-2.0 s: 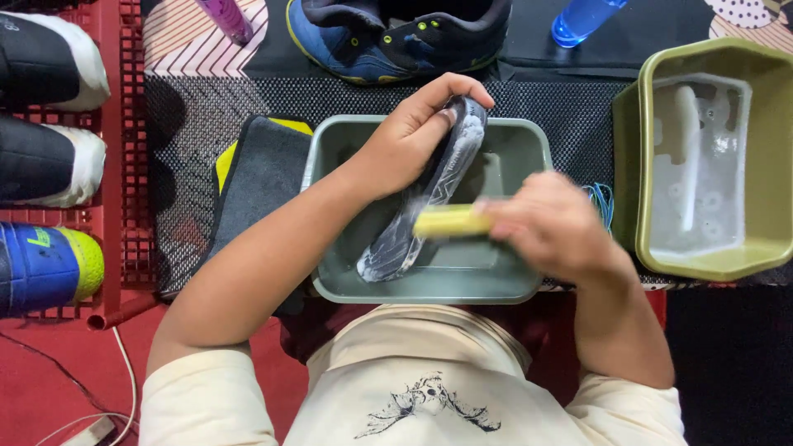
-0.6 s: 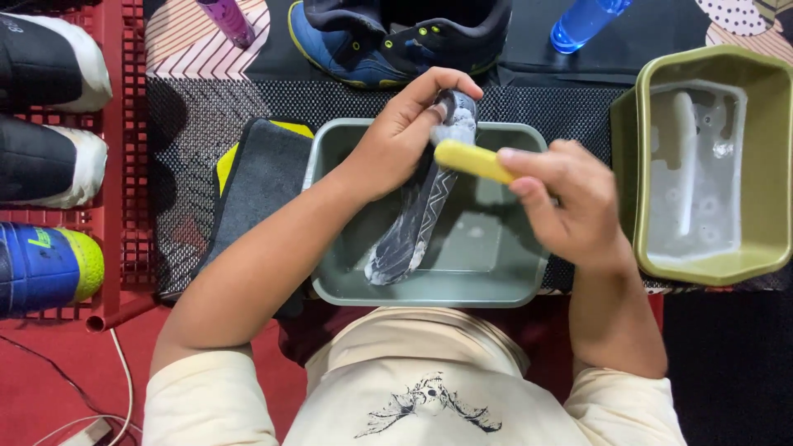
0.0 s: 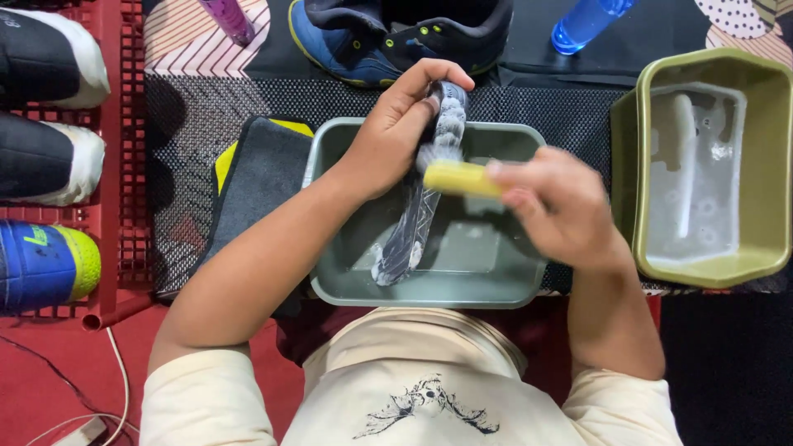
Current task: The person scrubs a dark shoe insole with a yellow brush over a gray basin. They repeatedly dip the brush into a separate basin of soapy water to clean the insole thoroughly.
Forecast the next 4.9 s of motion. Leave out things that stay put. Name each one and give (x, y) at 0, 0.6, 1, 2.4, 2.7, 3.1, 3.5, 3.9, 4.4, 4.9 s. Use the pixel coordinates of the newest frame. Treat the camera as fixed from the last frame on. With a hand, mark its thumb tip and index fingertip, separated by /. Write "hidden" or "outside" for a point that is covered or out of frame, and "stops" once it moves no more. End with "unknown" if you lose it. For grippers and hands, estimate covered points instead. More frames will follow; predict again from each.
dark shoe insole: (425, 192) (424, 184) (432, 175) (416, 215) (423, 223) (418, 214) (424, 212) (424, 209) (426, 208) (413, 219)
yellow scrub brush: (477, 181) (453, 221) (469, 256) (543, 221) (466, 246) (496, 214) (488, 219) (480, 226) (436, 265) (508, 210)
left hand: (431, 101)/(466, 89) (429, 95)/(460, 83) (403, 88)/(440, 78) (381, 248)/(370, 179) (367, 236)/(379, 195) (380, 218)/(380, 214) (381, 224)/(388, 223) (373, 212)/(382, 217) (378, 209)/(385, 212) (397, 246)/(396, 221)
right hand: (515, 195)/(495, 176) (486, 217)/(464, 206) (504, 254)/(471, 241) (544, 249)/(556, 207) (482, 281)/(472, 243) (507, 251)/(495, 205) (505, 261)/(493, 215) (499, 259)/(488, 221) (461, 295)/(443, 261) (523, 254)/(518, 203)

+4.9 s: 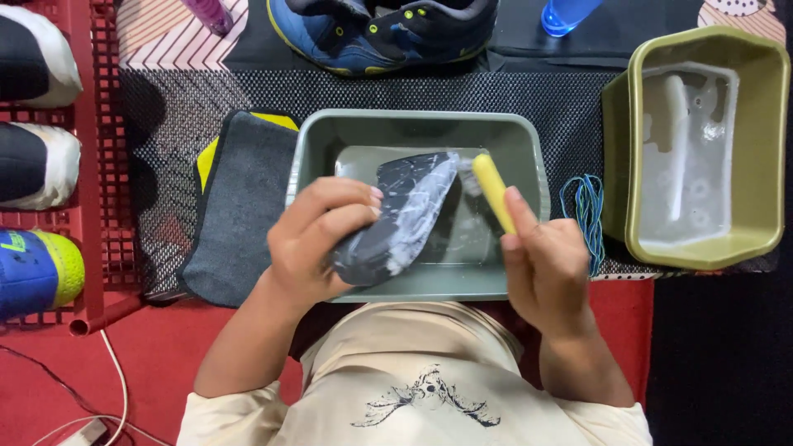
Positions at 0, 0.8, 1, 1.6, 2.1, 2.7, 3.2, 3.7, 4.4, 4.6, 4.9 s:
dark shoe insole: (399, 213) (405, 230) (387, 185) (423, 178) (431, 190) (428, 187) (434, 194) (442, 199) (441, 195) (441, 190) (430, 192)
yellow scrub brush: (498, 199) (512, 192) (555, 192) (543, 205) (546, 176) (470, 223) (568, 181) (550, 196) (546, 219) (508, 249) (545, 208)
left hand: (384, 242)/(383, 216) (394, 259)/(382, 221) (348, 155)/(318, 85) (457, 195)/(435, 99) (438, 213)/(492, 138) (438, 207)/(485, 165) (427, 212)/(493, 164) (426, 224)/(499, 177) (463, 228)/(494, 181) (453, 209)/(490, 170) (450, 216)/(484, 183)
right hand: (514, 244)/(508, 192) (524, 229)/(525, 191) (559, 234)/(575, 184) (546, 237)/(539, 181) (557, 193)/(562, 166) (489, 250)/(474, 211) (579, 214)/(576, 165) (564, 229)/(567, 182) (555, 255)/(562, 213) (521, 280)/(532, 244) (551, 241)/(565, 200)

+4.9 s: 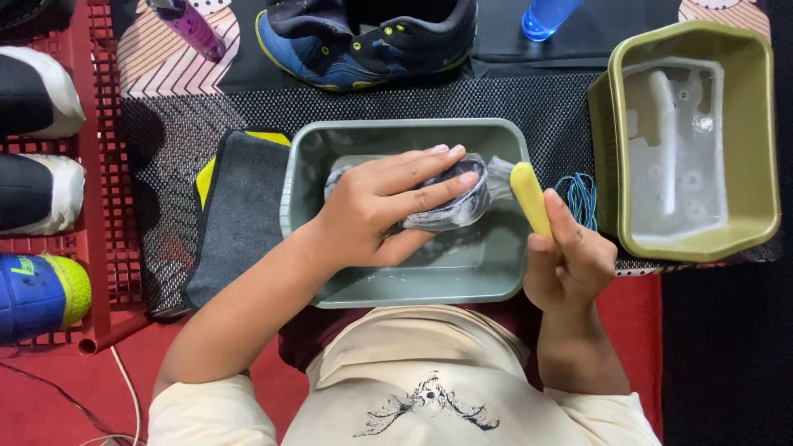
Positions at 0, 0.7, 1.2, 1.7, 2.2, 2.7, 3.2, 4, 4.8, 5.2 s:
dark shoe insole: (415, 196) (415, 192) (412, 189) (414, 193) (414, 203) (433, 208) (418, 218) (404, 203) (409, 219) (409, 223)
yellow scrub brush: (533, 206) (474, 249) (452, 257) (476, 250) (564, 249) (519, 245) (505, 243) (461, 259) (458, 268) (702, 149)
left hand: (436, 218)/(466, 183) (426, 205)/(459, 171) (403, 210)/(459, 171) (412, 207)/(460, 180) (435, 249)/(449, 188) (427, 228)/(437, 214) (416, 242)/(412, 231) (414, 223)/(390, 215) (408, 270)/(386, 265) (391, 274)/(381, 235)
right hand: (540, 237)/(552, 197) (484, 270)/(491, 250) (468, 271)/(463, 255) (486, 273)/(491, 254) (556, 283)/(578, 243) (528, 275)/(526, 245) (526, 262)/(511, 238) (485, 286)/(476, 246) (486, 287)/(465, 258) (689, 169)/(717, 149)

